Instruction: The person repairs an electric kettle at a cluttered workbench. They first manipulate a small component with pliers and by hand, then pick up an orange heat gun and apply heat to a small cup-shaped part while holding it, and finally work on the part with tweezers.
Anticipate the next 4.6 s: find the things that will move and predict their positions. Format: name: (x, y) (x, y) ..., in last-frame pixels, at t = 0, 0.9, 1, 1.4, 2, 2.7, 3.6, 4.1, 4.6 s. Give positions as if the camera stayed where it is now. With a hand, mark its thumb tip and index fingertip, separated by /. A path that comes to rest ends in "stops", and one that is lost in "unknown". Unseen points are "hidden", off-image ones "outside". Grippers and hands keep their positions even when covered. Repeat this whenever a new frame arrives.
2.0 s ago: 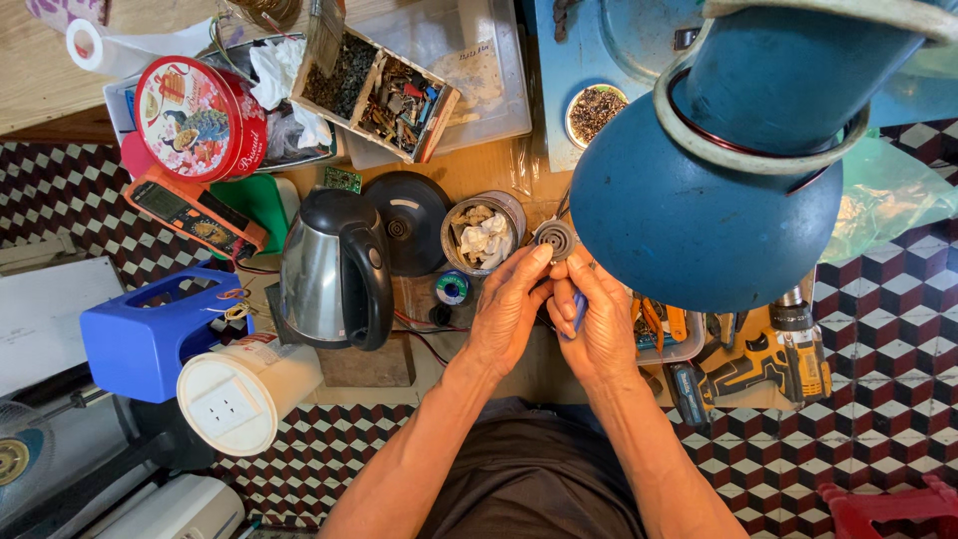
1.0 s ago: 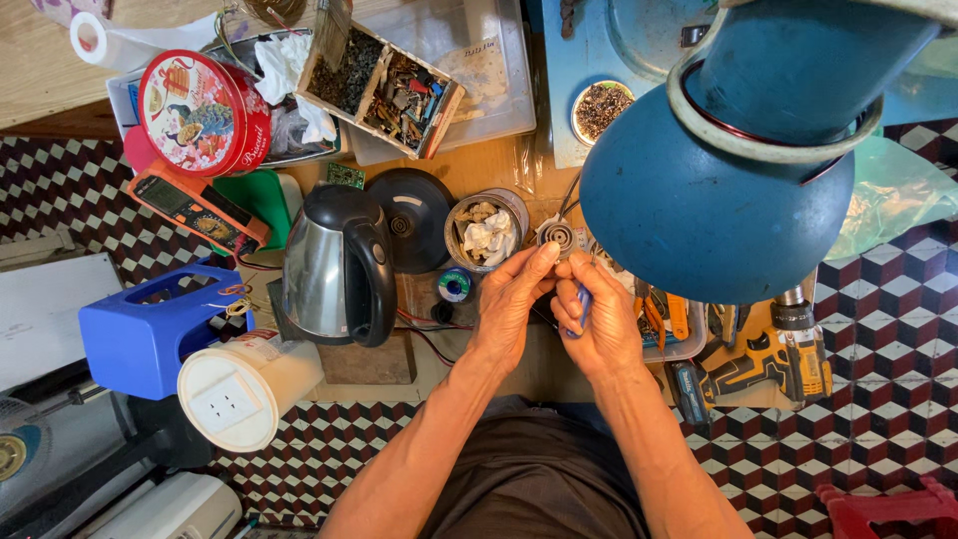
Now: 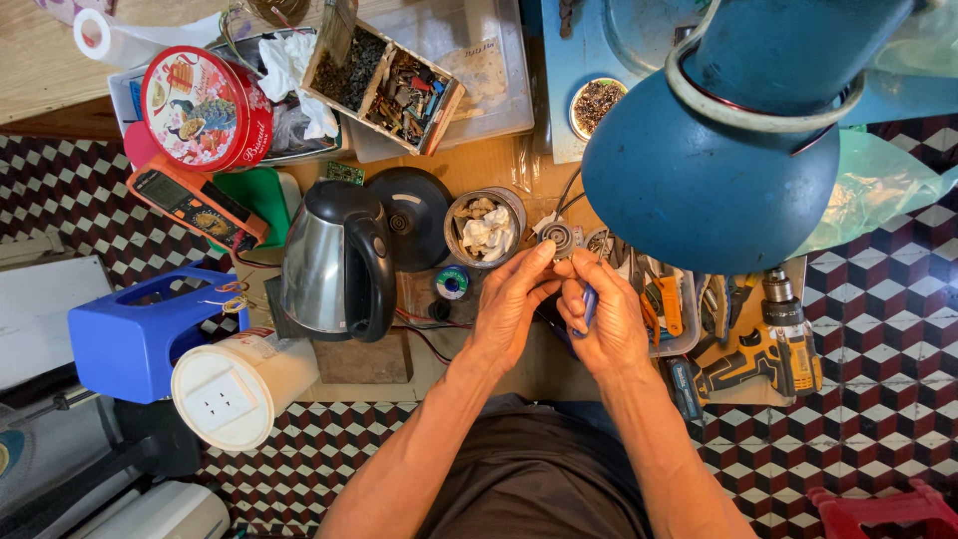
round black kettle connector: (555, 238) (508, 296) (506, 294) (492, 285) stops
small blue-handled screwdriver: (588, 304) (615, 348) (612, 355) (610, 347) (602, 344) (598, 359) (592, 346) (587, 350) hidden
small metal contact with short blue wire: hidden hidden hidden hidden (524, 384) (514, 393) (514, 432) (506, 448) (491, 448)
left hand: (541, 250)/(562, 250) (494, 318)/(490, 300) (492, 313)/(489, 297) (493, 355)/(514, 338) (501, 383)/(526, 378) (488, 384)/(514, 378) (492, 449)/(516, 425) (486, 472)/(497, 446) (476, 459)/(487, 437)
right hand: (585, 258)/(573, 256) (575, 350)/(570, 333) (563, 358)/(562, 344) (526, 397)/(546, 361) (517, 409)/(537, 369) (527, 406)/(519, 400) (534, 423)/(524, 433) (530, 439)/(520, 451) (520, 398)/(521, 387)

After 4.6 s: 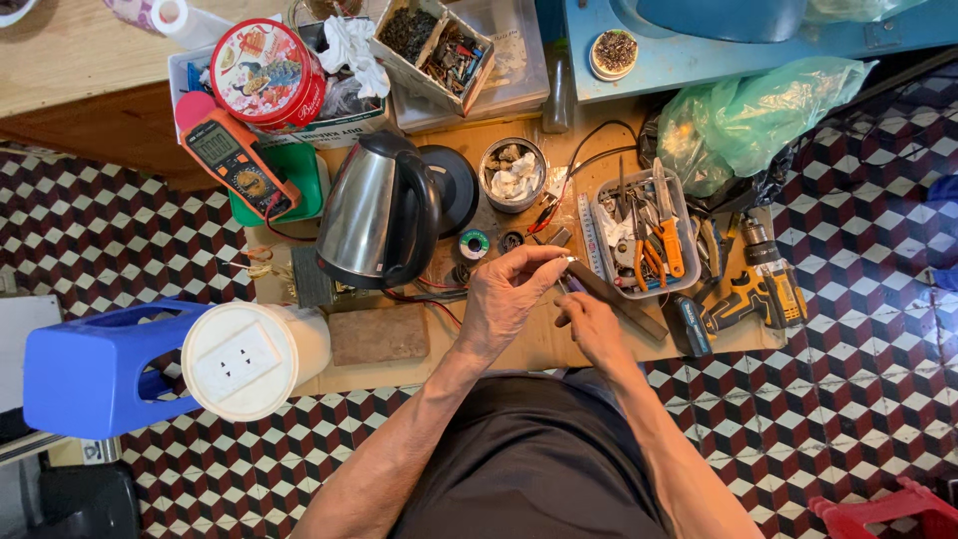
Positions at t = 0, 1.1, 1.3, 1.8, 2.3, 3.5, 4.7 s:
small metal contact with short blue wire: (570, 259) (617, 281) (654, 282) (718, 270) outside hidden outside
large translucent green plastic bag: (861, 10) (861, 10) (861, 10) (861, 10) (861, 10) outside outside
left hand: (559, 266)/(564, 256) (606, 285)/(605, 271) (645, 288)/(649, 276) (721, 275)/(717, 271) outside outside outside
right hand: (562, 296)/(558, 297) (644, 273)/(635, 284) (675, 275)/(661, 285) outside/(920, 219) outside outside outside

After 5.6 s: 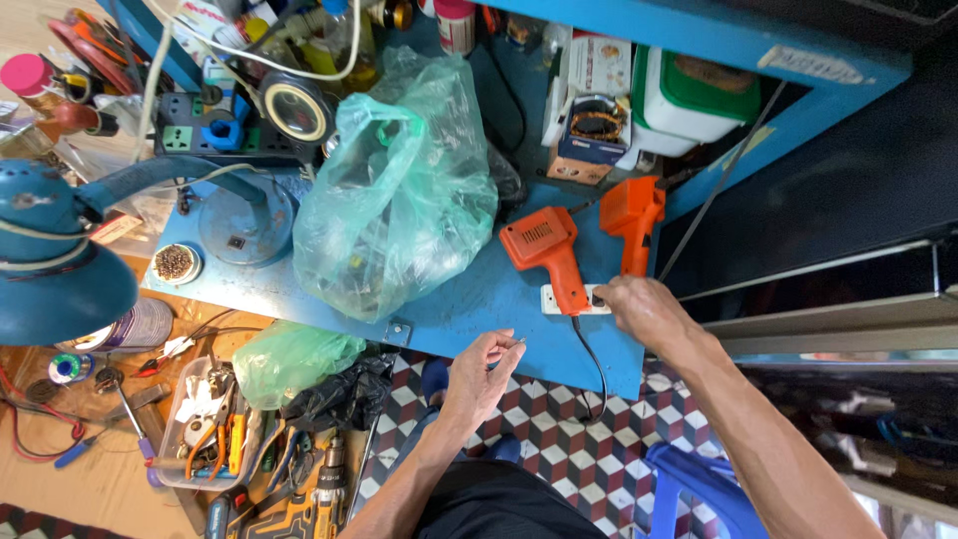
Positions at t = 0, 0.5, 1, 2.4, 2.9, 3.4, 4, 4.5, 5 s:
small metal contact with short blue wire: (515, 343) (436, 393) outside outside hidden hidden (67, 243) (94, 259) (97, 265)
orange soldering gun: (545, 246) (541, 241) (568, 329) outside outside outside (162, 359) (189, 371) (183, 366)
left hand: (520, 348)/(515, 344) (441, 407)/(438, 404) outside outside outside outside (48, 246)/(75, 242) (77, 263)/(101, 262) (83, 269)/(104, 268)
right hand: (622, 304)/(597, 287) (541, 277)/(570, 253) (515, 396)/(525, 353) outside outside outside (128, 372)/(128, 353) (148, 377)/(166, 356) (151, 374)/(149, 355)

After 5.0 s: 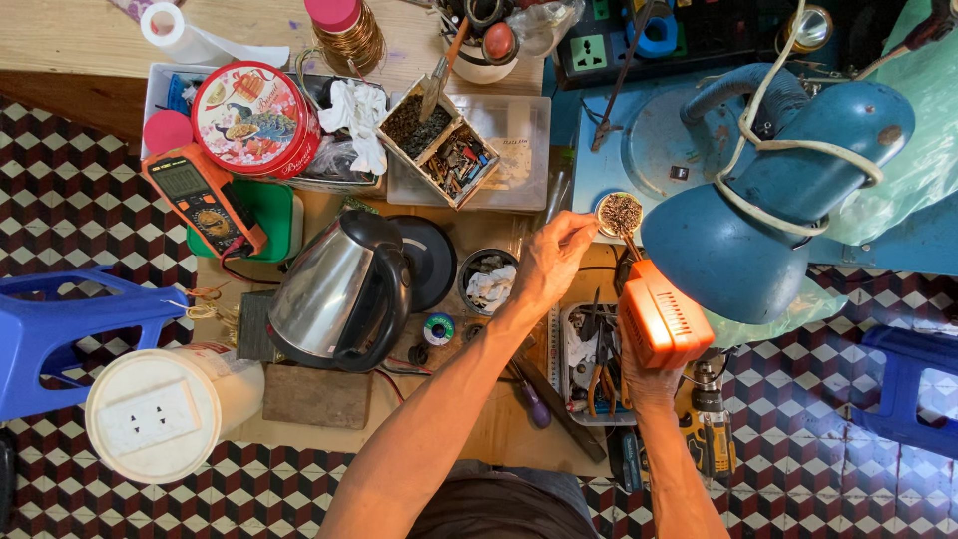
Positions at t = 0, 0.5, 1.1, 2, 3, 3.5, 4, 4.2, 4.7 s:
right hand: (622, 329)/(647, 311) (621, 331)/(632, 313) (624, 329)/(642, 309) (626, 334)/(640, 315) (623, 335)/(659, 312) (630, 326)/(643, 313) (623, 319)/(641, 299) (622, 306)/(627, 295) (631, 302)/(627, 296)

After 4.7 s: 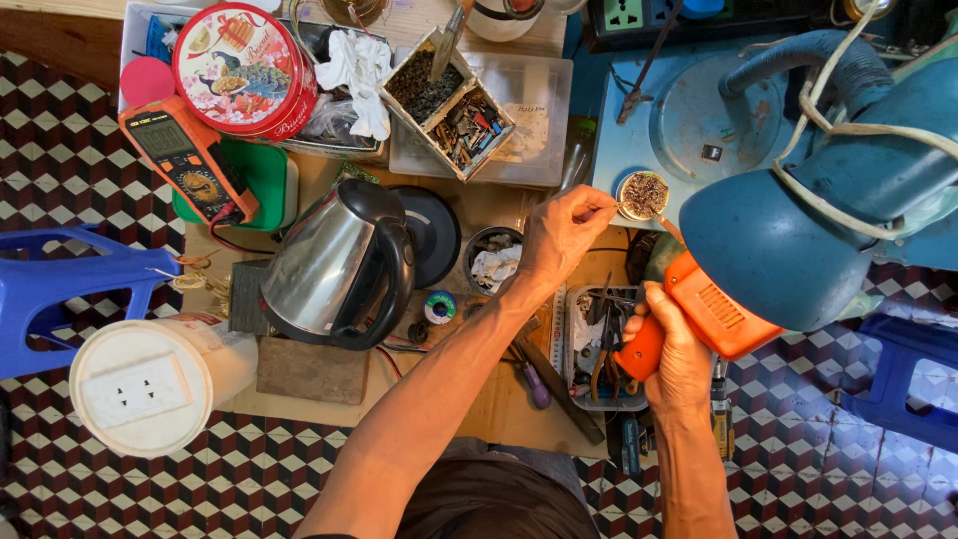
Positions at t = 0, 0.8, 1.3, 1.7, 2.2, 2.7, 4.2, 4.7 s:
right hand: (655, 294)/(650, 287) (692, 308)/(661, 300) (660, 307)/(647, 297) (642, 295)/(641, 285) stops

